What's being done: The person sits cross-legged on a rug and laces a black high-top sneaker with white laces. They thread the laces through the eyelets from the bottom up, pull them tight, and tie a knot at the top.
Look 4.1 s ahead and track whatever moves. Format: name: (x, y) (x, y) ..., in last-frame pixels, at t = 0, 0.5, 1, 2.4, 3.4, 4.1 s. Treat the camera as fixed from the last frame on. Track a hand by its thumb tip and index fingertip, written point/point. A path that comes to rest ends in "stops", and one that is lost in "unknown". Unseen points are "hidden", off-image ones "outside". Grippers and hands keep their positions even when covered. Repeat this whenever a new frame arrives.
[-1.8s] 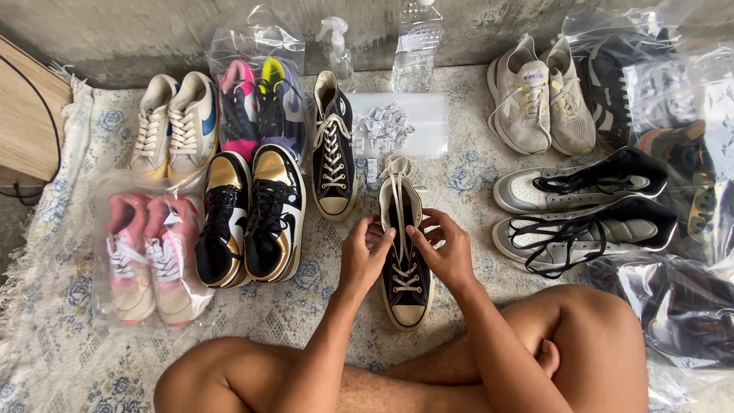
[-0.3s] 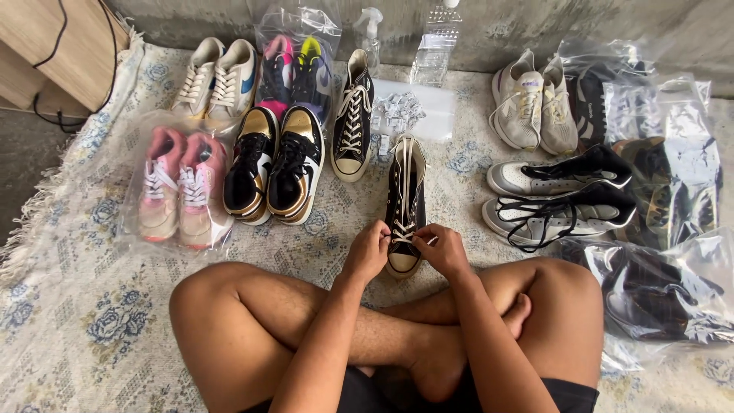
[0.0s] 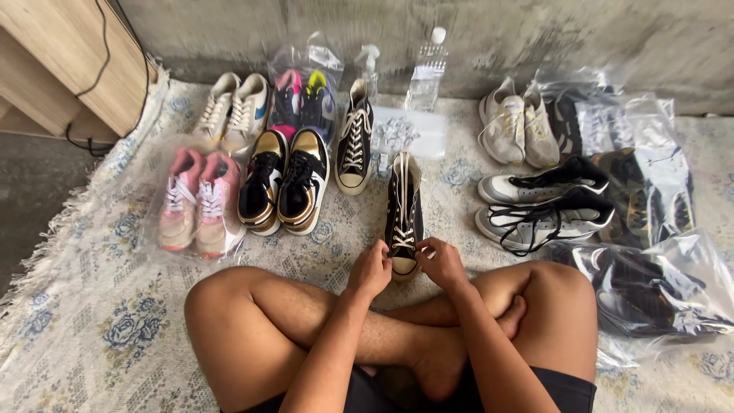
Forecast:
white shoelace: (403, 237) (415, 250) (436, 212) (427, 219) (428, 226) (426, 230)
left hand: (388, 259)/(385, 252) (406, 250)/(401, 245) (428, 208)/(429, 207) (408, 228)/(408, 229) (416, 234)/(413, 235) (415, 233)/(414, 231)
right hand: (421, 255)/(418, 247) (433, 240)/(427, 233) (450, 213)/(440, 209) (444, 215)/(444, 220) (441, 221)/(439, 225) (433, 225)/(437, 225)

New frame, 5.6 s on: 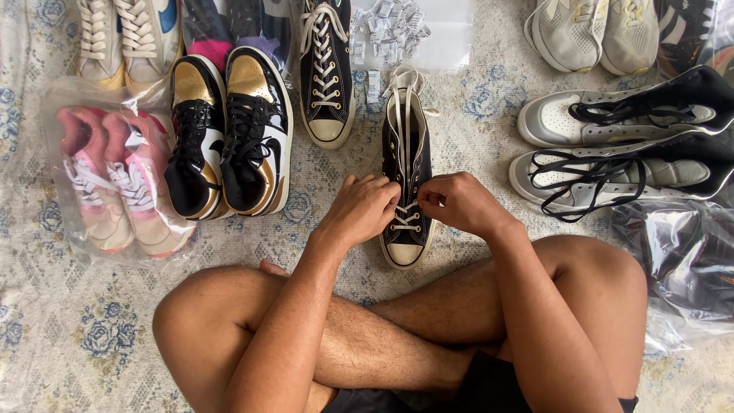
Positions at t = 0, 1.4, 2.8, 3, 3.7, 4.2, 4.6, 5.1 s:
left hand: (389, 207)/(386, 208) (392, 206)/(392, 203) (390, 209)/(392, 203) (396, 207)/(394, 203) (389, 209)/(393, 207) (391, 206)/(393, 200) (389, 204)/(393, 198) (406, 156)/(406, 137)

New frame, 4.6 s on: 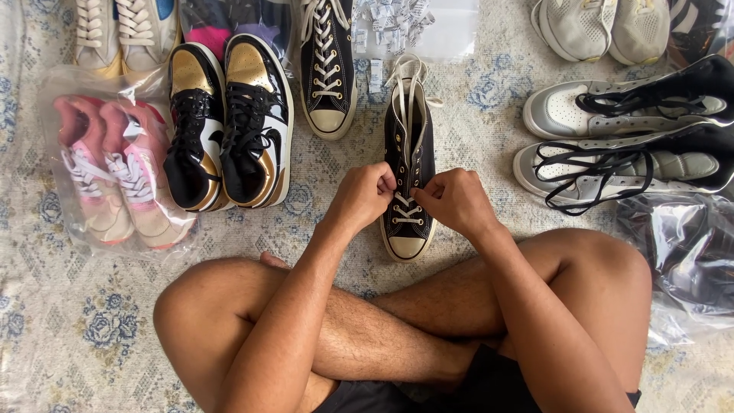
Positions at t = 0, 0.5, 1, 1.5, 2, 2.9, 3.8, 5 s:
left hand: (387, 197)/(391, 191) (405, 148)/(404, 129) (414, 154)/(399, 158) (414, 148)/(408, 148) (420, 140)/(413, 142) (413, 136)/(408, 141) (411, 141)/(406, 145) (411, 142)/(408, 145)

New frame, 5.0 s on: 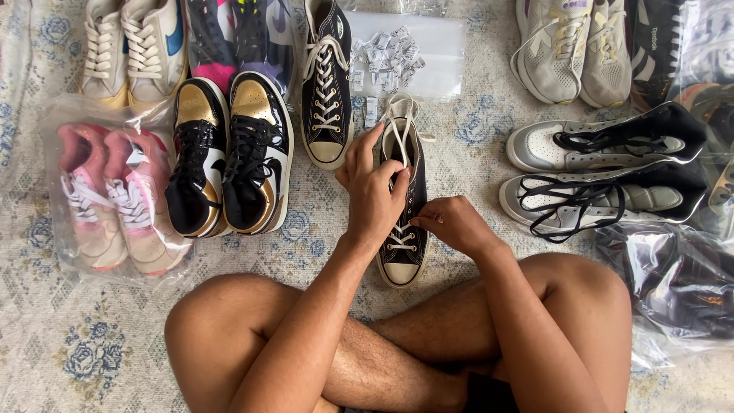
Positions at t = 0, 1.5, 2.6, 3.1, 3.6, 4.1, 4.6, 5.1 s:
left hand: (407, 170)/(404, 172) (408, 163)/(403, 168) (416, 161)/(409, 170) (346, 151)/(348, 167) (369, 214)/(353, 198) (394, 226)/(385, 218) (397, 227)/(388, 230) (396, 231)/(391, 236)
right hand: (419, 226)/(421, 225) (412, 216)/(424, 219) (411, 195)/(411, 190) (483, 165)/(471, 174) (446, 181)/(453, 208) (426, 213)/(435, 203) (420, 233)/(422, 229) (430, 238)/(430, 242)

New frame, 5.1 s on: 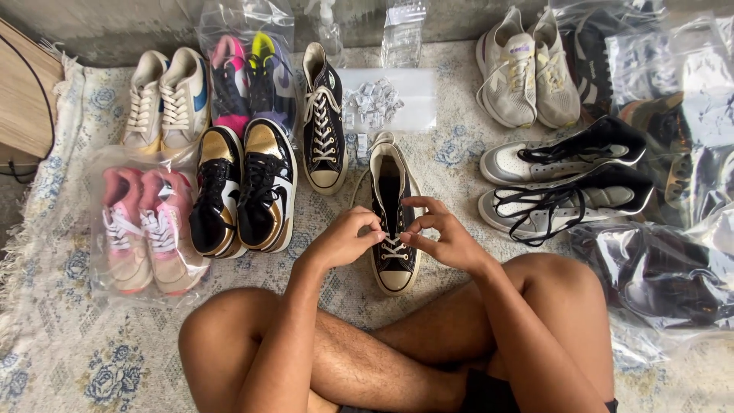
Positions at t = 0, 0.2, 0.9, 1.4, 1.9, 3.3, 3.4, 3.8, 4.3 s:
white shoelace: (393, 243) (394, 246) (374, 267) (377, 250) (389, 244) (391, 240) stops
left hand: (377, 239)/(374, 244) (380, 235)/(379, 242) (274, 204)/(286, 218) (344, 241)/(318, 220) (380, 242)/(372, 236) (373, 234)/(372, 239) (373, 232)/(372, 237) (371, 215)/(371, 226) (363, 206)/(365, 217)
right hand: (405, 241)/(407, 246) (408, 237)/(409, 248) (445, 194)/(440, 222) (410, 203)/(411, 203) (404, 241)/(404, 233) (403, 229)/(404, 232) (403, 227)/(404, 231) (414, 218)/(414, 229) (429, 206)/(427, 221)

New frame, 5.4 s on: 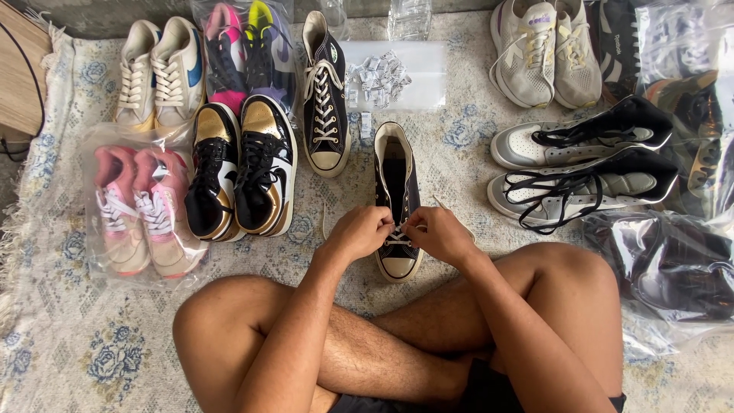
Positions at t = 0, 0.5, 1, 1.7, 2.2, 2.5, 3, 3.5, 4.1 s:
white shoelace: (398, 234) (398, 232) (398, 234) (400, 234) (403, 226) (391, 232) (390, 251) (398, 240) (399, 231)
left hand: (387, 230)/(386, 235) (387, 230)/(393, 233) (385, 240)/(391, 240) (377, 265)/(379, 266) (405, 220)/(402, 213) (384, 197)/(401, 192) (399, 252)/(384, 240) (383, 226)/(384, 230) (364, 210)/(368, 213)
right hand: (408, 232)/(410, 232) (408, 229)/(403, 229) (407, 233)/(401, 234) (421, 228)/(418, 235) (415, 215)/(413, 231) (405, 199)/(402, 216) (406, 193)/(402, 213) (471, 169)/(476, 201) (429, 219)/(439, 223)

